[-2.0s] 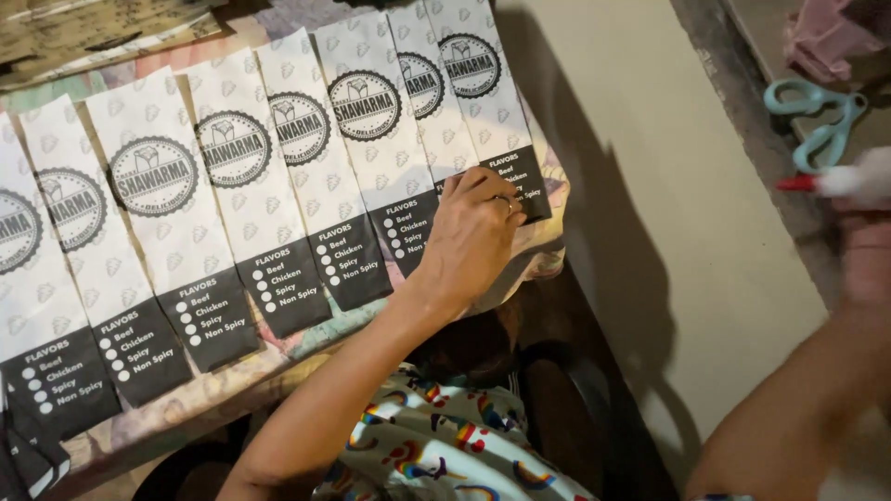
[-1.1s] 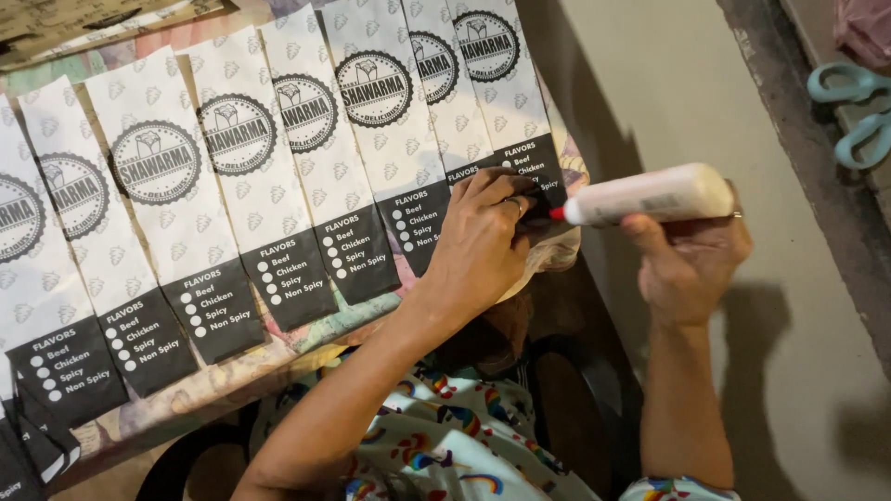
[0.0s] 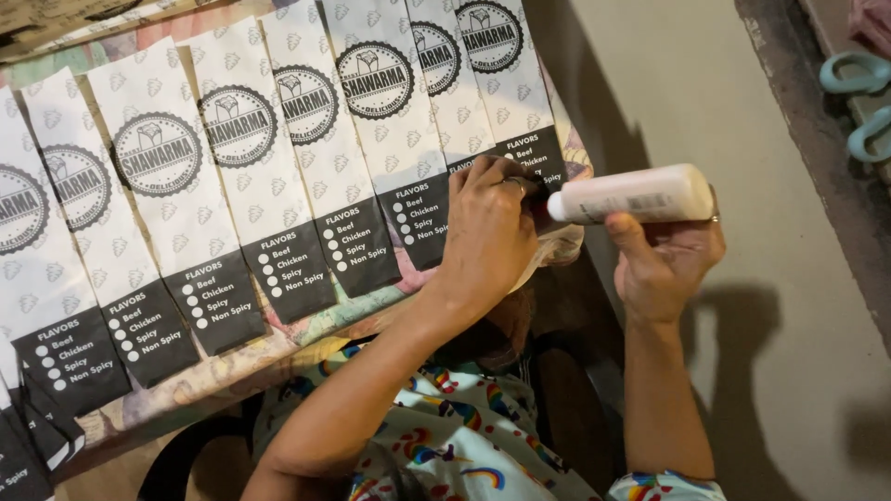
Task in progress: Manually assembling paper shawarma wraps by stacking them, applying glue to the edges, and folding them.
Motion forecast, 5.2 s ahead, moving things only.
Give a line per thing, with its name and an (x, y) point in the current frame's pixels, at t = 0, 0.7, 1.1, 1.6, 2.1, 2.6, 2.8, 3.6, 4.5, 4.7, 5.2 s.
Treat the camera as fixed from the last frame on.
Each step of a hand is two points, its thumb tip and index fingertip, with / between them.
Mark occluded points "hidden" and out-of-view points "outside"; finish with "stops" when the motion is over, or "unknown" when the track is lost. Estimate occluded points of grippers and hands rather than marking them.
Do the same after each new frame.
white glue bottle with red tip: (633, 196) (640, 202) (575, 218) (617, 212) (607, 208) (662, 196) (634, 195) (624, 189) (692, 186) (683, 195) (545, 226)
left hand: (511, 216)/(532, 194) (498, 231)/(490, 214) (489, 256)/(491, 218) (478, 234)/(486, 214) (456, 237)/(485, 212) (489, 217)/(514, 191) (493, 222)/(511, 194) (500, 216)/(510, 195) (480, 212)/(512, 194) (426, 217)/(443, 210) (424, 268)/(429, 231)
right hand: (616, 213)/(655, 195) (639, 222)/(672, 193) (536, 242)/(585, 208) (606, 230)/(645, 207) (597, 224)/(635, 200) (651, 209)/(683, 212) (627, 210)/(658, 193) (622, 203)/(641, 195) (695, 195)/(711, 172) (680, 205)/(704, 175) (527, 249)/(569, 208)

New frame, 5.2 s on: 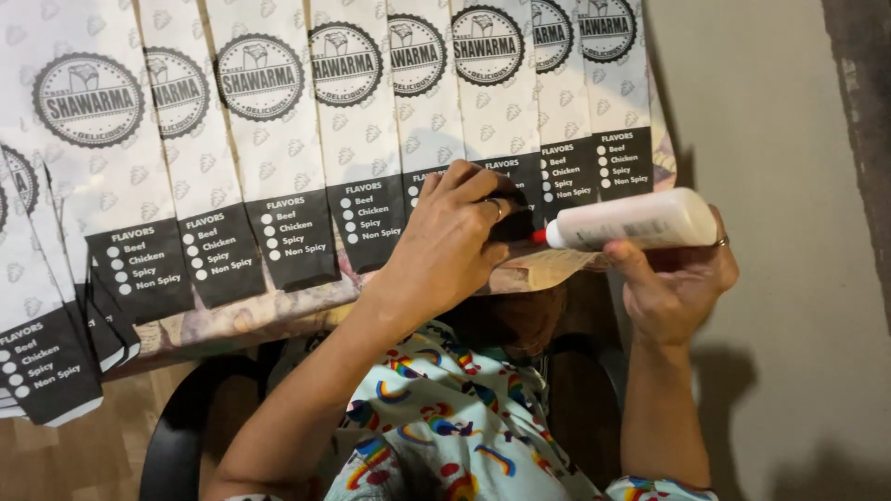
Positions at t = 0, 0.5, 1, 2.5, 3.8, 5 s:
white glue bottle with red tip: (633, 223) (643, 222) (615, 225) (586, 225) (496, 238) (523, 232)
left hand: (498, 244)/(510, 208) (519, 259)/(506, 213) (487, 224)/(508, 215) (442, 257)/(432, 229) (376, 280)/(371, 251) (326, 267)/(363, 250)
right hand: (611, 242)/(661, 210) (624, 235)/(671, 207) (595, 241)/(652, 206) (577, 243)/(639, 217) (486, 259)/(539, 227) (516, 249)/(575, 218)

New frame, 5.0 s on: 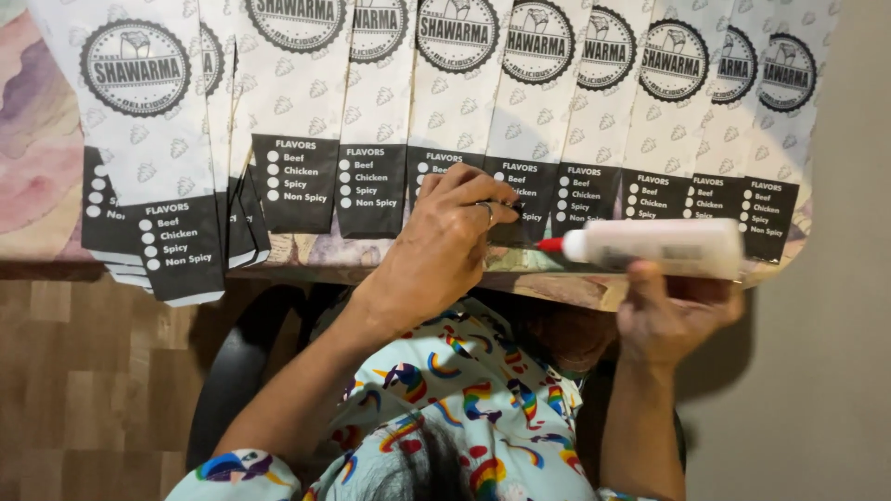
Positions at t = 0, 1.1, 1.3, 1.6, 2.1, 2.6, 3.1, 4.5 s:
white glue bottle with red tip: (651, 248) (587, 232) (576, 235) (526, 222) (583, 225) (445, 206) (512, 211) (380, 193)
left hand: (470, 227)/(516, 221) (434, 232)/(437, 219) (434, 225)/(437, 221) (411, 214)/(441, 210) (373, 208)/(373, 202) (357, 266)/(370, 203) (361, 225)/(366, 205) (276, 242)/(279, 202)
right hand: (638, 262)/(713, 248) (576, 254)/(659, 246) (559, 256)/(644, 252) (514, 250)/(594, 221) (575, 245)/(647, 224) (429, 235)/(474, 191) (500, 237)/(583, 213) (365, 234)/(418, 166)

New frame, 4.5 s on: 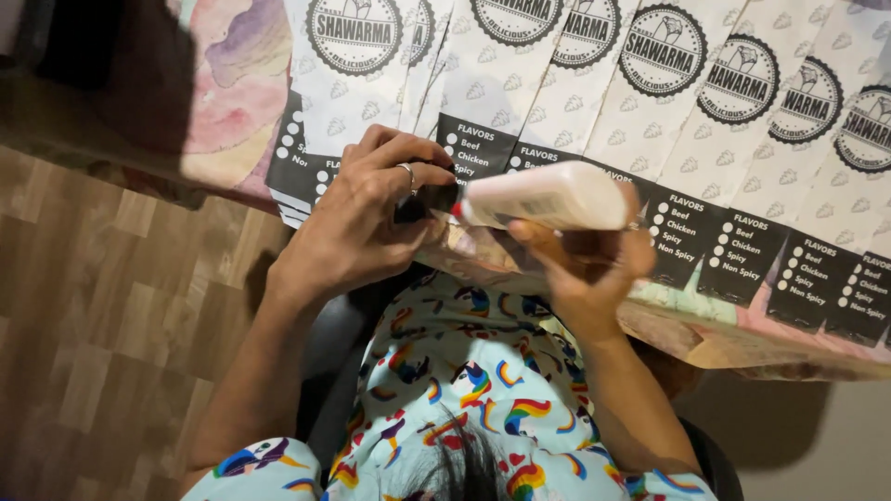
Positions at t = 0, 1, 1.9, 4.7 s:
left hand: (436, 222)/(455, 185) (444, 221)/(447, 174) (422, 179)/(444, 176) (703, 183)/(752, 201)
right hand: (519, 234)/(593, 180) (529, 225)/(581, 178) (513, 229)/(571, 189) unknown

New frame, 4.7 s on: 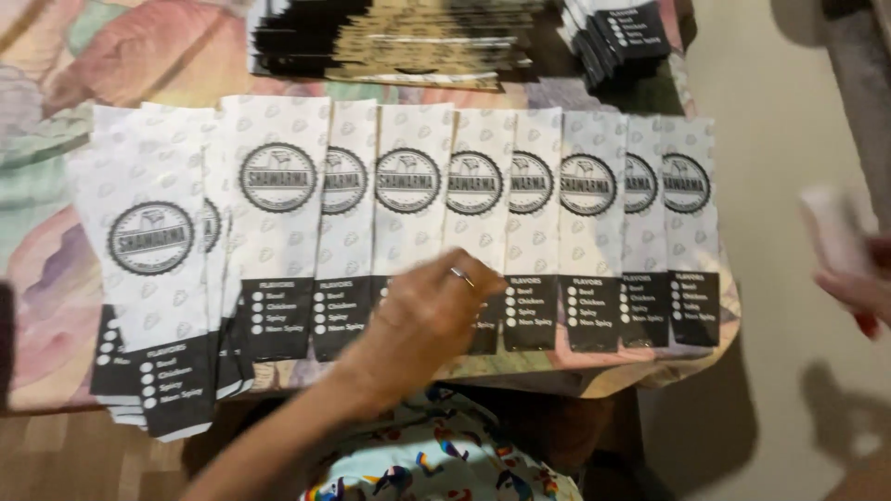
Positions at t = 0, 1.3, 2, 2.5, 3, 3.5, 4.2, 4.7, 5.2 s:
white glue bottle with red tip: hidden (539, 26) outside (552, 62) hidden hidden hidden hidden hidden
thick stack of folded paper wrappers: (397, 42) (398, 24) (346, 29) (331, 48) stops
left hand: (459, 279)/(491, 285) (404, 22)/outside (376, 71)/outside (597, 227)/(585, 231) (709, 348)/(714, 335) (699, 336)/(698, 329) (685, 329)/(669, 336) (671, 346)/(676, 330) (675, 342)/(680, 312)

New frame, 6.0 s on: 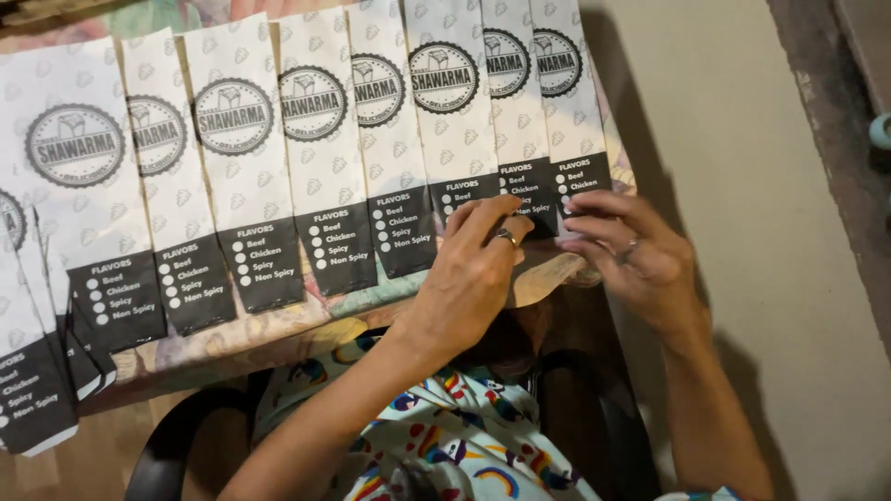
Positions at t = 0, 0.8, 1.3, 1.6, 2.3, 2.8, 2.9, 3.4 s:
black and white shawarma wrapper: (517, 114) (515, 115) (517, 124) (518, 126) stops
left hand: (515, 241)/(527, 231) (513, 231)/(516, 233) (522, 246)/(514, 244) (525, 248)/(519, 247) (509, 253)/(510, 243) (505, 251)/(514, 252) (485, 255)/(491, 257) (454, 261)/(456, 256)
right hand: (561, 237)/(566, 219) (547, 235)/(549, 227) (553, 246)/(555, 240) (556, 240)/(562, 242) (544, 225)/(548, 218) (548, 224)/(549, 216) (548, 222)/(550, 214) (487, 263)/(486, 250)

